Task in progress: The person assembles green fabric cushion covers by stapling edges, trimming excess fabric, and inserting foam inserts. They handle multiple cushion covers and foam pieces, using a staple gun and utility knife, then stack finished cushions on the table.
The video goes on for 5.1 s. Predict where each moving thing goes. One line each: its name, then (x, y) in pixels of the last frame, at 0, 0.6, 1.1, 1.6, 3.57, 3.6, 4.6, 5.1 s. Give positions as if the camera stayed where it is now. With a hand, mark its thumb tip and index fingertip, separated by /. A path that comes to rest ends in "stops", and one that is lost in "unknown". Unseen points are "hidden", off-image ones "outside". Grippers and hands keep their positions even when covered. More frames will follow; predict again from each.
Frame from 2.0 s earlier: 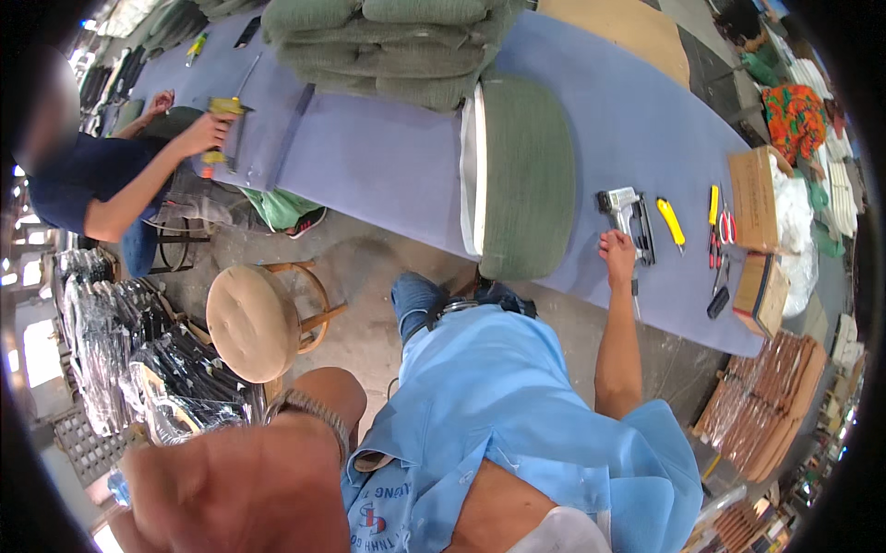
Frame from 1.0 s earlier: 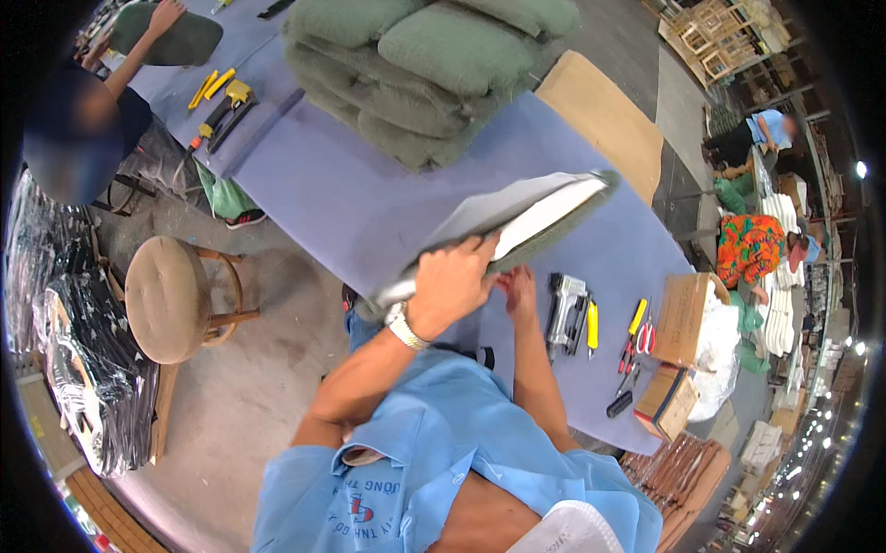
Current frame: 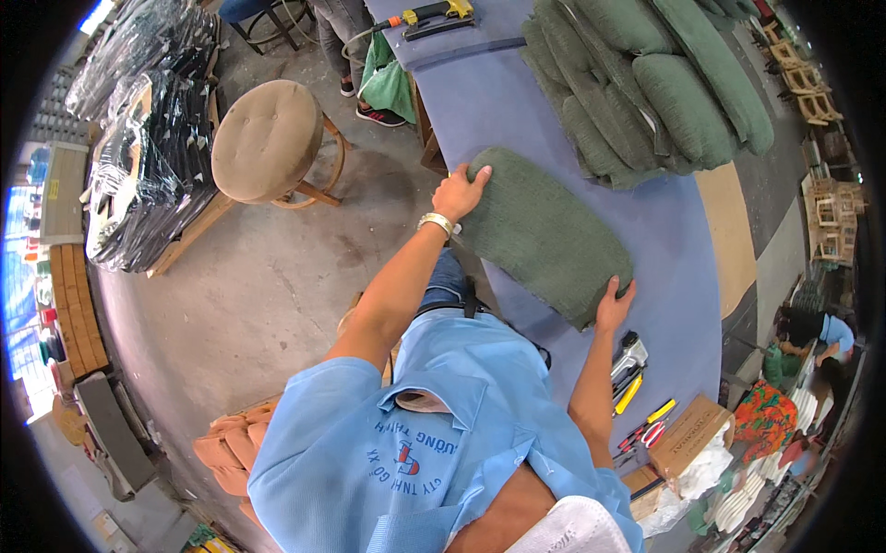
green fabric cushion with foam insert: (544, 235) (564, 214) (590, 253) (541, 243) (554, 228) stops
left hand: (488, 172)/(463, 169) (545, 221)/(562, 142) (541, 258)/(575, 191) (508, 272)/(525, 195) (404, 200)/(405, 201) (398, 213)/(397, 214) (401, 308)/(403, 303) (378, 267)/(372, 266)
right hand: (615, 276)/(631, 278) (656, 255)/(640, 243) (608, 216)/(589, 216) (639, 257)/(615, 258) (617, 347)/(609, 353) (619, 345)/(611, 352) (636, 325)/(630, 318) (628, 325)/(630, 321)

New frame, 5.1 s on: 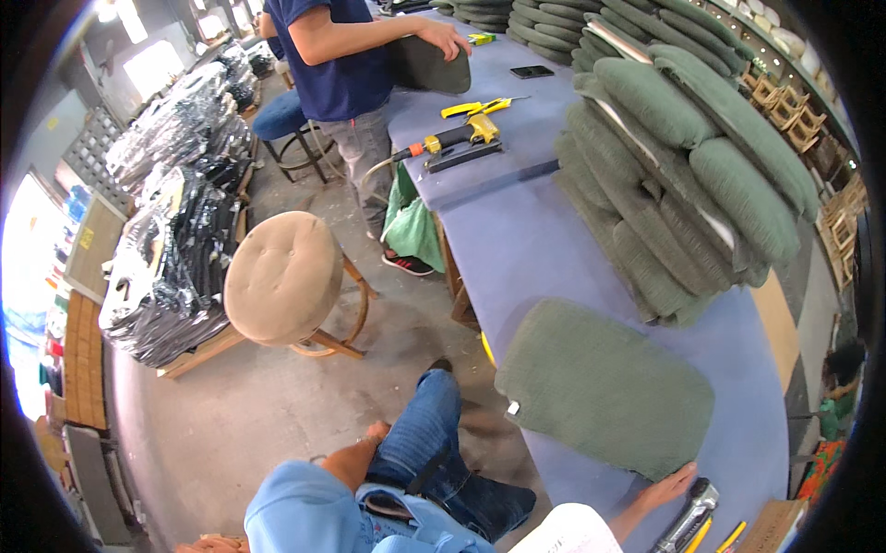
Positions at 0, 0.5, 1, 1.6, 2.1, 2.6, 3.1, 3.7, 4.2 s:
green fabric cushion with foam insert: (605, 388) (605, 388) (605, 388) (616, 399) (641, 396) (670, 383) (651, 374) (627, 376) (626, 391)
left hand: (403, 430)/(396, 427) (410, 404)/(406, 402) (473, 358)/(476, 328) (516, 384)/(543, 355) (576, 342)/(587, 308) (606, 297)/(583, 284) (573, 289)/(588, 268) (550, 308)/(561, 286) (532, 323)/(536, 305)
right hand: (693, 468)/(692, 461) (705, 459)/(706, 450) (694, 447)/(692, 442) (699, 460)/(694, 452) (732, 461)/(734, 451) (743, 438)/(758, 432) (606, 301)/(616, 275) (579, 311)/(583, 297) (552, 312)/(560, 299)

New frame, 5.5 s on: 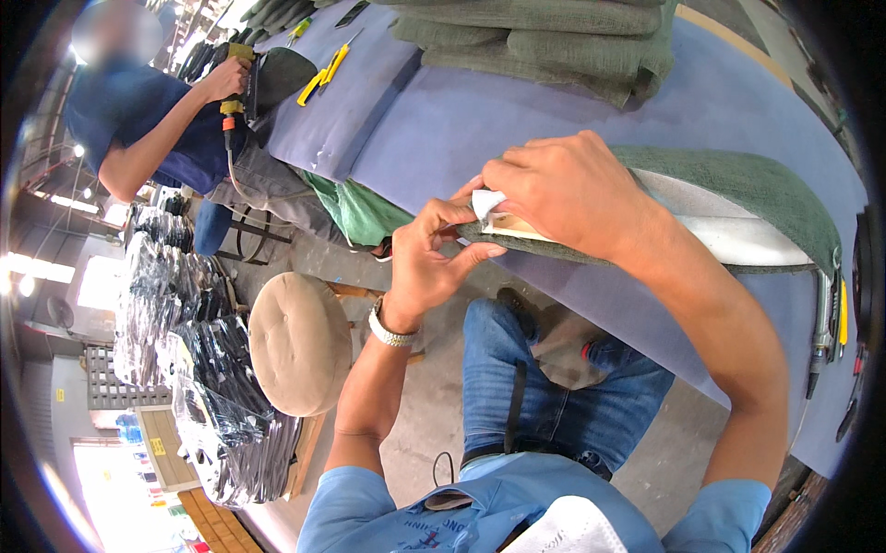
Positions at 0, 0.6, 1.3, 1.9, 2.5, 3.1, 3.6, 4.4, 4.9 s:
green fabric cushion with foam insert: (664, 207) (685, 194) (728, 187) (743, 233) (712, 230) (567, 170) (704, 197) (717, 225) (720, 227)
left hand: (500, 249)/(474, 216) (484, 201)/(457, 173) (756, 250)/(813, 178) (796, 212)/(821, 213) (817, 219)/(829, 213) (741, 369)/(796, 270) (573, 223)/(558, 146) (633, 287)/(616, 221) (635, 293)/(626, 230)
right hand: (505, 203)/(508, 188) (839, 186)/(835, 158) (844, 203)/(804, 175) (840, 212)/(807, 202) (838, 214)/(813, 208) (826, 197)/(806, 184) (851, 203)/(844, 189) (631, 220)/(641, 253) (640, 233)/(649, 271)

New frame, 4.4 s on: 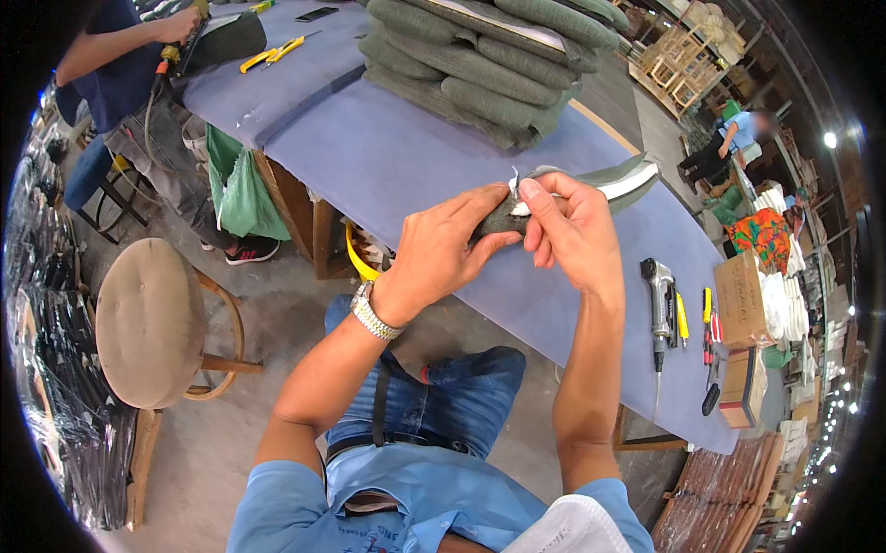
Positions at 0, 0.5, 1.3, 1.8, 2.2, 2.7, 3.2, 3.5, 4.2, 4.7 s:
green fabric cushion with foam insert: (570, 194) (572, 195) (574, 197) (570, 187) (572, 187) (563, 179) (555, 176) (565, 179) (545, 175) (555, 186)
silver pneumatic staple gun: (660, 304) (660, 304) (660, 304) (660, 304) (660, 304) (660, 304) (660, 304) (660, 304) (661, 296) (642, 329)
left hand: (508, 239)/(504, 190) (509, 246)/(511, 195) (508, 257)/(501, 222) (477, 245)/(491, 223) (479, 248)/(485, 224) (474, 246)/(482, 196) (460, 243)/(476, 197) (470, 244)/(489, 204) (463, 238)/(475, 198) (463, 246)/(475, 207)
right hand: (519, 182)/(519, 211) (523, 193)/(523, 222) (535, 219)/(521, 234) (516, 213)/(503, 232) (508, 218)/(501, 240) (504, 208)/(496, 234) (496, 210)/(486, 236) (503, 215)/(491, 238) (653, 317)/(668, 306) (620, 339)/(631, 317)

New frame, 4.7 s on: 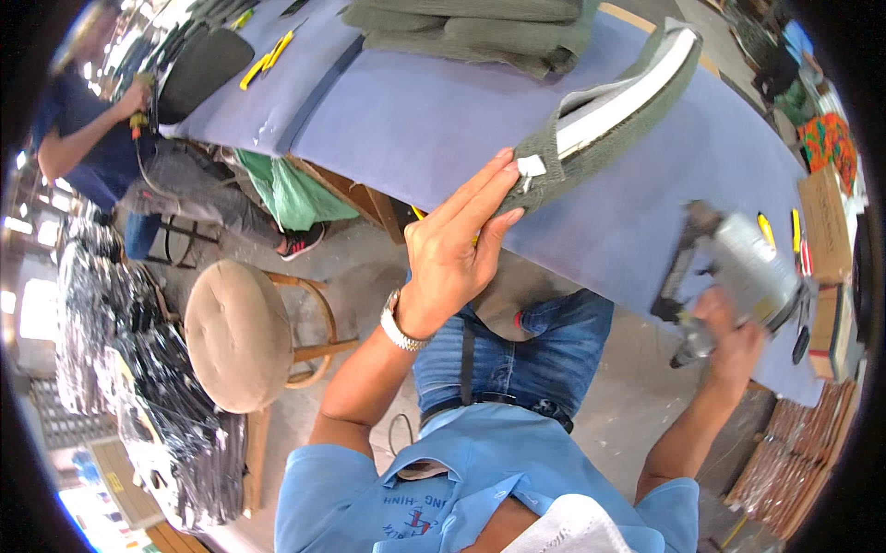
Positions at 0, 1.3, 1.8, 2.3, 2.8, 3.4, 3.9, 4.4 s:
green fabric cushion with foam insert: (602, 122) (628, 159) (627, 175) (634, 178) (632, 171) (630, 170) (623, 184) (629, 187)
silver pneumatic staple gun: (731, 276) (583, 330) (599, 348) (610, 356) (588, 342) (588, 340) (583, 352) (591, 345)
left hand: (510, 213)/(510, 167) (518, 255)/(530, 210) (525, 273)/(545, 228) (520, 265)/(545, 224) (518, 258)/(542, 214) (509, 262)/(538, 218) (510, 275)/(534, 227) (510, 275)/(537, 207)
right hand: (706, 292)/(719, 262) (540, 354)/(551, 320) (552, 363)/(562, 338) (556, 367)/(563, 340) (544, 362)/(552, 328) (543, 359)/(554, 324) (541, 366)/(559, 328) (546, 367)/(561, 324)

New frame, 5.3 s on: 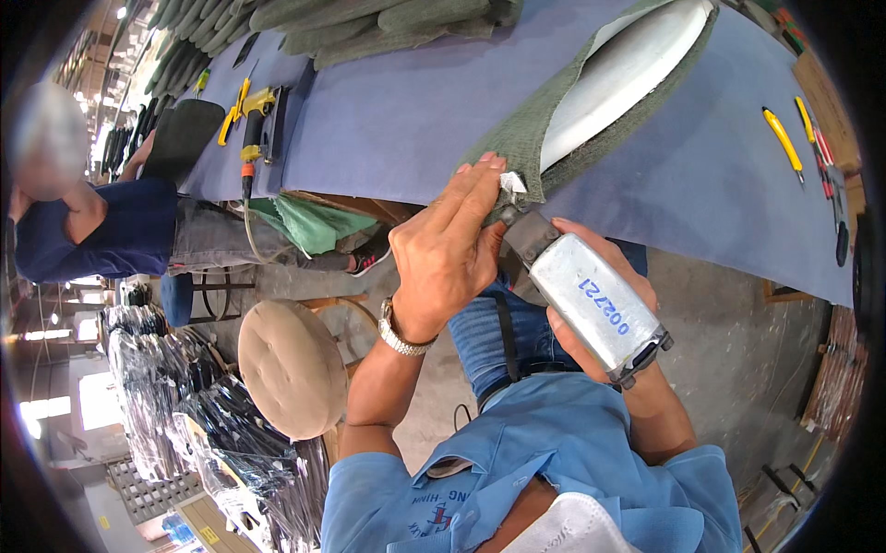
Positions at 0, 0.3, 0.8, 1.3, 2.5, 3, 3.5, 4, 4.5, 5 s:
green fabric cushion with foam insert: (592, 102) (590, 96) (581, 92) (586, 111) (568, 139) (586, 105) (566, 53) (556, 47) (600, 132) (584, 113)
silver pneumatic staple gun: (587, 294) (567, 282) (556, 274) (564, 289) (566, 309) (576, 285) (739, 178) (731, 161) (740, 188) (740, 188)
left hand: (488, 223)/(497, 166) (478, 220)/(489, 161) (465, 218)/(482, 155) (473, 231)/(485, 169) (485, 247)/(475, 183) (492, 207)/(477, 149) (466, 148)/(432, 106) (464, 149)/(425, 109) (540, 235)/(527, 172) (521, 207)/(493, 151)
right hand: (543, 313)/(566, 218) (528, 306)/(550, 211) (523, 285)/(537, 205) (531, 300)/(543, 218) (538, 305)/(542, 237) (556, 286)/(560, 213) (723, 194)/(737, 137) (714, 145)/(715, 127) (554, 189)/(578, 239) (552, 176)/(547, 220)

